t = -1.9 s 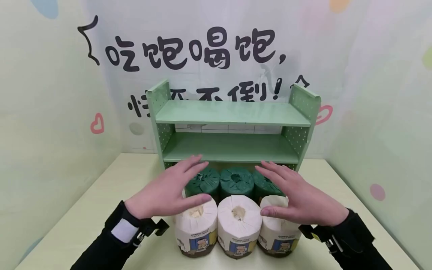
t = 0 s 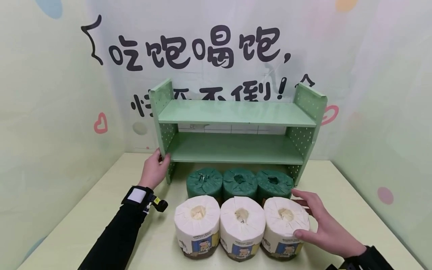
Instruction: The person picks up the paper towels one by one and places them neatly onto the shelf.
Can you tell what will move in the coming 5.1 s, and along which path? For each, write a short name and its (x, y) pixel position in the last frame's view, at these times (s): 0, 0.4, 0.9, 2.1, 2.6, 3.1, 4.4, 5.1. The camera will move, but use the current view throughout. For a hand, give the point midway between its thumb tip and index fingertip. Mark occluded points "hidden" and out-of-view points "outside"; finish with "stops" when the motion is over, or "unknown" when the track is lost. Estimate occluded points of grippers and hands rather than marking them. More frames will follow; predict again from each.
white wrapped paper roll: (284, 229) (284, 229) (285, 228) (290, 229) (297, 225) (301, 207) (283, 153) (281, 150)
right hand: (286, 212) (284, 218) (283, 222) (289, 220) (296, 213) (299, 196) (283, 145) (283, 144)

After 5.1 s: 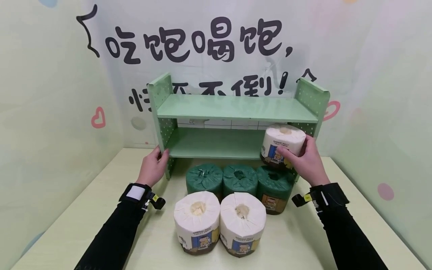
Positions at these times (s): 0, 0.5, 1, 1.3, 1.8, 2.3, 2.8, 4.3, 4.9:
white wrapped paper roll: (282, 146) (282, 146) (281, 144) (280, 143) (279, 141) (274, 138) stops
right hand: (284, 141) (282, 144) (284, 142) (286, 147) (281, 148) (277, 146) (276, 147) (251, 211) (246, 217)

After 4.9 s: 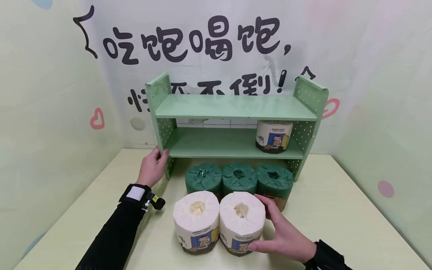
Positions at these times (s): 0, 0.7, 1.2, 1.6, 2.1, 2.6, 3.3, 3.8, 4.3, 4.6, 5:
white wrapped paper roll: (242, 224) (244, 225) (245, 227) (245, 228) (246, 228) (249, 225) (253, 202) (253, 171) (248, 153) (245, 149) (243, 148)
right hand: (245, 216) (242, 221) (242, 223) (242, 224) (244, 221) (246, 218) (251, 196) (250, 165) (246, 148) (243, 143) (243, 142)

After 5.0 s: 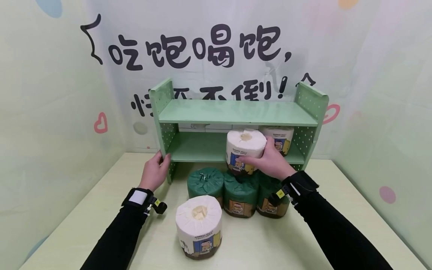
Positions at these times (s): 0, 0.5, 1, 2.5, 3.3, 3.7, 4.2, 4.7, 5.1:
white wrapped paper roll: (245, 152) (242, 148) (240, 145) (235, 139) stops
right hand: (244, 147) (243, 144) (243, 142) (233, 152) (227, 168) (219, 191) (211, 210) (207, 217) (204, 220)

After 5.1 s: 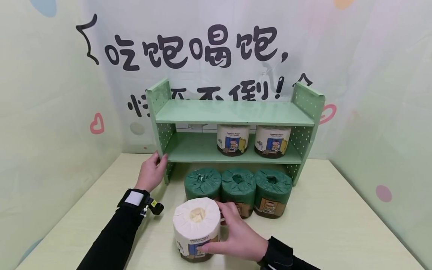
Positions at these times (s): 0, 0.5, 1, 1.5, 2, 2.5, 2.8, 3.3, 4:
white wrapped paper roll: (196, 229) (198, 231) (198, 232) (198, 234) (198, 236) (198, 235) (198, 235) (200, 230) (198, 204)
right hand: (201, 221) (202, 222) (200, 224) (200, 226) (200, 227) (200, 226) (201, 226) (202, 220) (201, 195)

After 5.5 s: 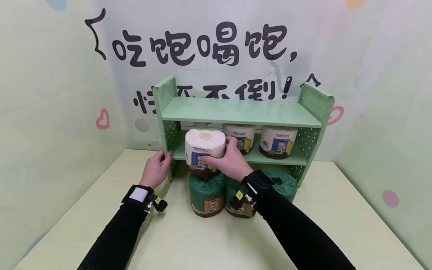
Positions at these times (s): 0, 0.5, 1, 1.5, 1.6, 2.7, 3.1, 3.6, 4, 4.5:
white wrapped paper roll: (205, 152) (202, 148) (199, 144) (198, 142) (198, 142) (195, 137) stops
left hand: (166, 150) (166, 151) (166, 151) (166, 150) (166, 150) (166, 150) (167, 150) (158, 146) (172, 151) (194, 165)
right hand: (207, 148) (205, 143) (203, 140) (200, 146) (199, 148) (195, 149) (197, 151) (213, 152) (252, 152) (316, 135)

